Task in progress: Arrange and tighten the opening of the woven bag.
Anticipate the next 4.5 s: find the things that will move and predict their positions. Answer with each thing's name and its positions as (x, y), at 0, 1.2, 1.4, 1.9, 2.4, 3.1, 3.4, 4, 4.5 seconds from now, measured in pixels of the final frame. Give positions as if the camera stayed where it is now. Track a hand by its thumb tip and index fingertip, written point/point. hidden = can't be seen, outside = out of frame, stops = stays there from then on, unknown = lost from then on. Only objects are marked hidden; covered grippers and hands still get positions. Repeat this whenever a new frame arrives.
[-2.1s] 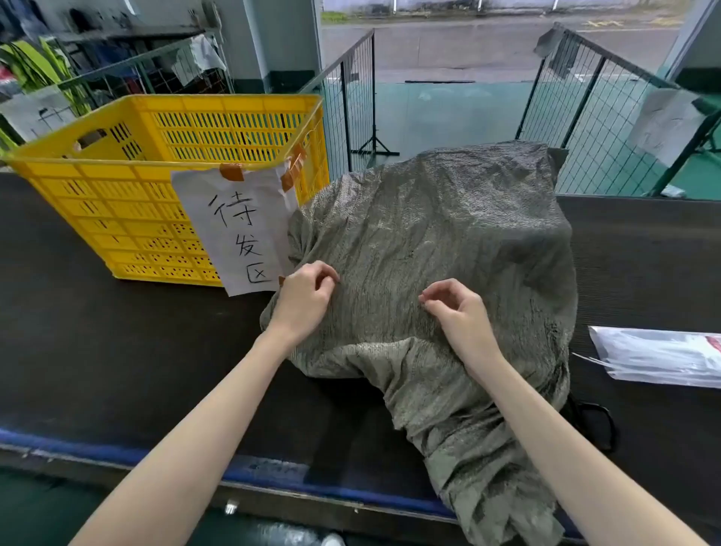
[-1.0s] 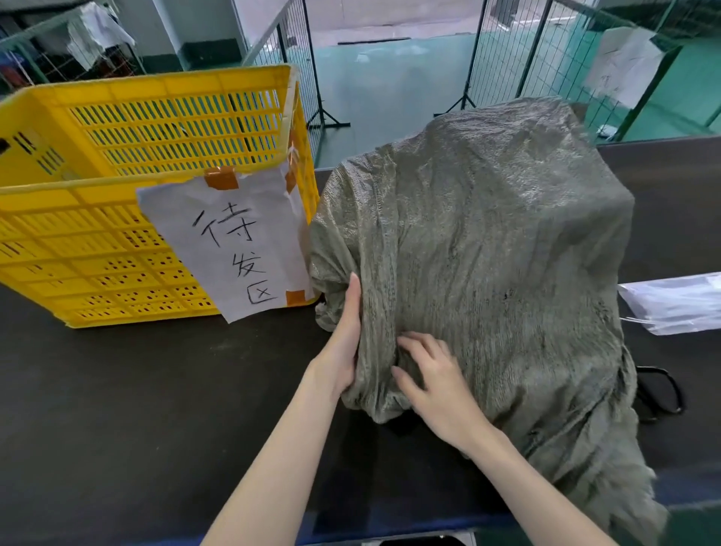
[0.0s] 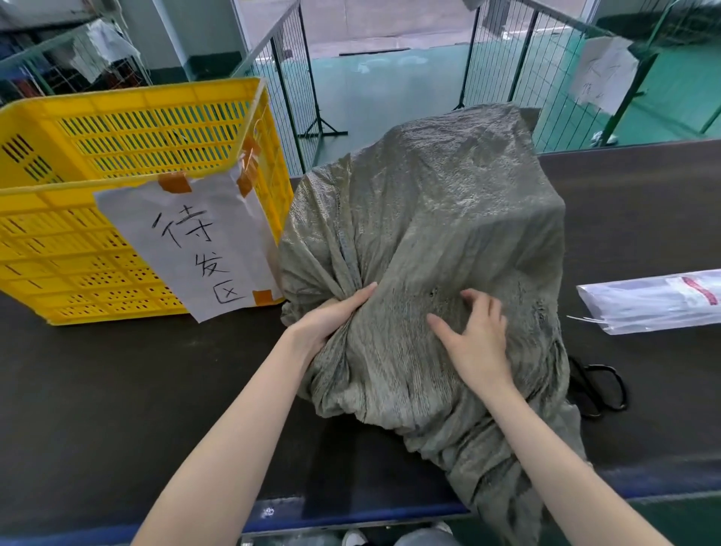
gray-green woven bag: (434, 287) (426, 287) (428, 290) (425, 289) (423, 293) (422, 298) (425, 296) (430, 288) (432, 288)
left hand: (374, 284)/(372, 300) (415, 306)/(414, 297) (418, 303)/(412, 299) (404, 301)/(398, 296) (426, 293)/(424, 296) (419, 317)/(424, 309) (453, 290)/(460, 303) (449, 311)/(452, 318) (445, 314)/(447, 321)
right hand: (430, 315)/(458, 295) (451, 314)/(455, 309) (477, 281)/(509, 271) (474, 274)/(513, 252) (461, 319)/(477, 307) (454, 338)/(479, 308) (449, 339)/(461, 317) (446, 356)/(461, 338) (538, 315)/(530, 306)

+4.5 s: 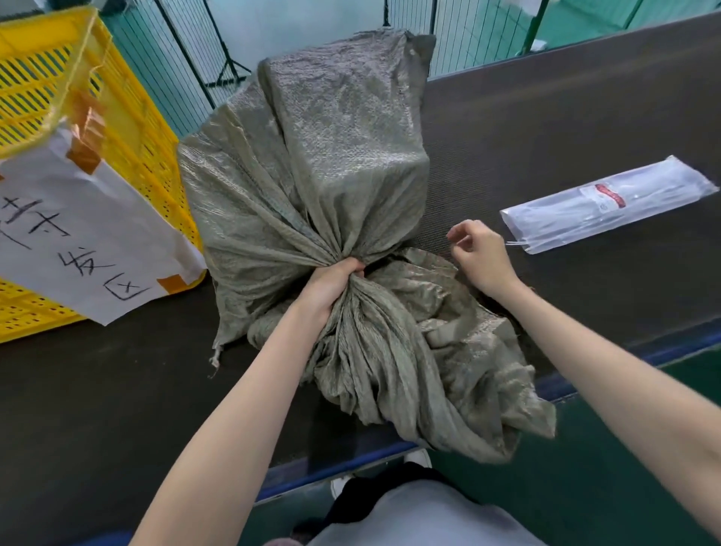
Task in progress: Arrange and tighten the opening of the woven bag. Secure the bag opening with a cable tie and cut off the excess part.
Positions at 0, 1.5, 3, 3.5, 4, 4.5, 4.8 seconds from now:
gray-green woven bag: (344, 242) (319, 216) (325, 245) stops
white cable tie: hidden hidden hidden (485, 228) (460, 274) (440, 302) (434, 298)
left hand: (363, 267)/(363, 274) (321, 209)/(320, 217) (332, 265)/(327, 245) (335, 268)/(330, 249) (339, 274)/(339, 272) (353, 275)/(343, 266) (348, 277)/(334, 259)
right hand: (457, 249)/(448, 241) (443, 382)/(447, 362) (508, 240)/(501, 239) (472, 235)/(469, 230) (387, 257)/(388, 262) (368, 281)/(369, 278) (370, 282)/(373, 283)

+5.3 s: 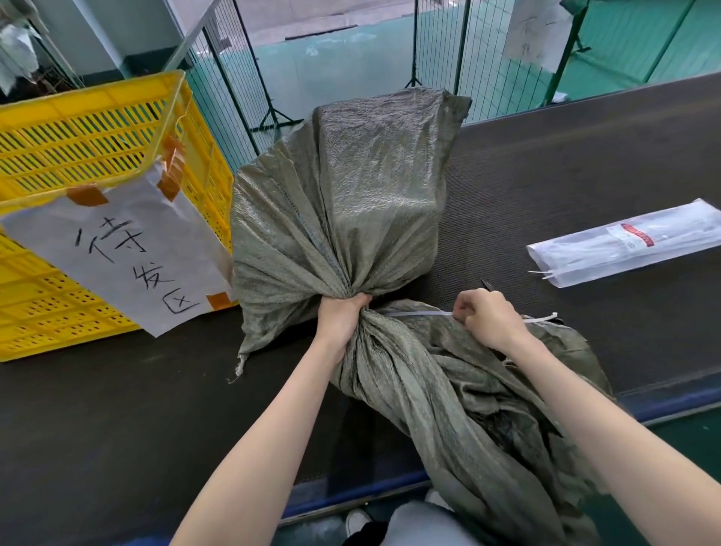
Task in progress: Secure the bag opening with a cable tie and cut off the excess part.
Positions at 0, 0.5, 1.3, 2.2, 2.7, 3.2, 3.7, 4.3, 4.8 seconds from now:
white cable tie: (456, 314) (442, 302) (411, 306) (291, 296) (282, 255) (302, 234) (321, 241) stops
left hand: (371, 298)/(367, 285) (378, 295)/(365, 288) (341, 295)/(328, 292) (224, 274)/(197, 273) (287, 259)/(292, 251) (296, 243)/(302, 259) (309, 239)/(308, 263) (312, 235)/(311, 258) (321, 244)/(320, 237)
right hand: (464, 317)/(455, 321) (409, 298)/(403, 305) (374, 303)/(387, 316) (379, 289)/(385, 291) (338, 258)/(336, 259) (345, 239)/(337, 258) (336, 235)/(341, 258) (324, 238)/(334, 262) (325, 243)/(328, 258)

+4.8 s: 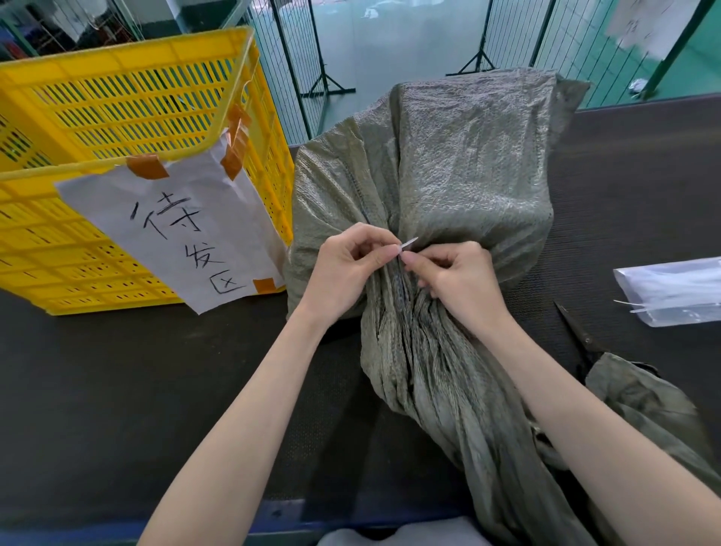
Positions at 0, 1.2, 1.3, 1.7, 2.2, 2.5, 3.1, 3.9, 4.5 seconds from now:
gray-green woven bag: (417, 259) (417, 259) (417, 259) (417, 259) (417, 259) (417, 259) (417, 259) (417, 259) (422, 279)
white cable tie: (403, 247) (408, 265) (407, 265) (425, 264) (434, 263) (458, 266) (467, 274) (463, 263) (428, 269)
left hand: (398, 251)/(400, 244) (391, 266)/(394, 269) (389, 269)/(393, 272) (412, 274)/(412, 272) (403, 278)/(403, 278) (420, 284)/(419, 284) (414, 292)/(414, 290) (419, 294)/(421, 300) (416, 295)/(411, 296)
right hand: (404, 251)/(405, 268) (481, 243)/(481, 262) (483, 251)/(486, 269) (436, 238)/(441, 283) (501, 232)/(507, 276) (447, 253)/(449, 295) (485, 253)/(487, 299) (551, 339)/(550, 340) (609, 439)/(612, 436)

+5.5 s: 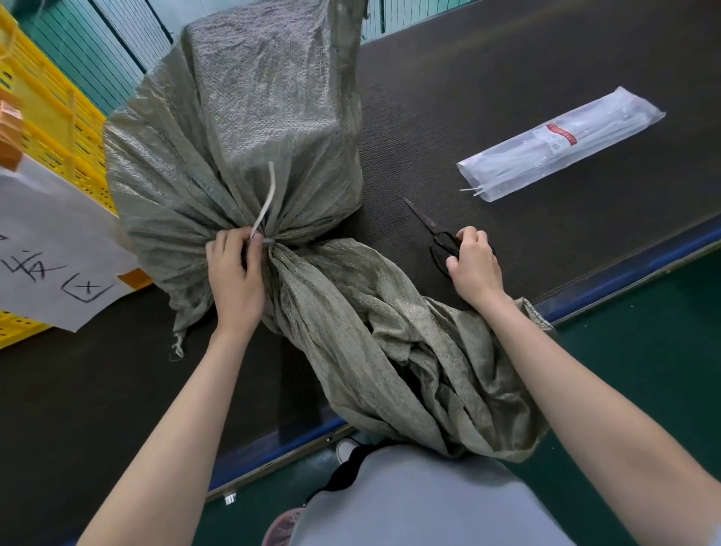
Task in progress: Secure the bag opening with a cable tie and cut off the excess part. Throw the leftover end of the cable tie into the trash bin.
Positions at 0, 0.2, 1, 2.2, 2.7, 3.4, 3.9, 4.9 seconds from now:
white cable tie: (265, 214) (205, 222) (196, 241) (254, 239) stops
black scissors: (446, 241) (420, 246) (297, 245) (300, 258) (388, 239) (458, 231) (465, 238) (465, 238)
white cable tie offcut: hidden hidden hidden (137, 278) (205, 294) (294, 278) (276, 307) outside
left hand: (256, 236)/(263, 238) (247, 234)/(257, 236) (173, 238)/(178, 236) (149, 267)/(157, 261) (207, 288)/(219, 286) (298, 273)/(309, 275) (281, 302)/(294, 302) outside
right hand: (452, 257)/(461, 241) (415, 260)/(435, 244) (317, 274)/(330, 230) (299, 260)/(333, 241) (384, 247)/(412, 251) (460, 240)/(480, 228) (374, 274)/(370, 280) outside

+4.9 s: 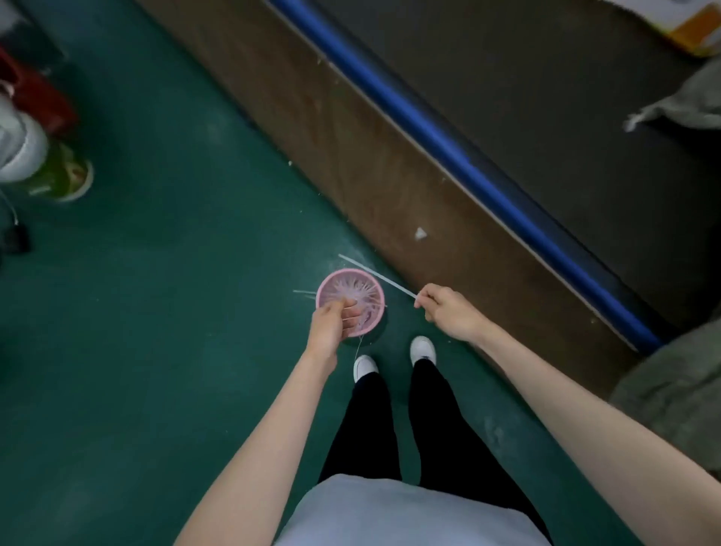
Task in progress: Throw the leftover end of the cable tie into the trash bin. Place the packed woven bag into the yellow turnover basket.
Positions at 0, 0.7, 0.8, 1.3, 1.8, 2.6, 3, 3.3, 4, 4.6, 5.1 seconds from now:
gray-green woven bag: (687, 360) (687, 360) (687, 360) (687, 360) (687, 360) (687, 360) (687, 360) (687, 360) outside outside outside
white cable tie offcut: (383, 278) (362, 304) (361, 304) hidden hidden hidden hidden hidden hidden hidden hidden
left hand: (343, 303)/(358, 302) (324, 336)/(333, 332) (328, 332)/(335, 328) (328, 324)/(336, 322) (327, 324)/(339, 317) (462, 234)/(479, 247) (626, 219)/(642, 238) outside outside outside outside
right hand: (423, 298)/(420, 309) (371, 308)/(374, 316) (370, 307)/(372, 314) (367, 301)/(366, 305) (393, 301)/(386, 298) (587, 268)/(588, 260) outside outside outside outside outside

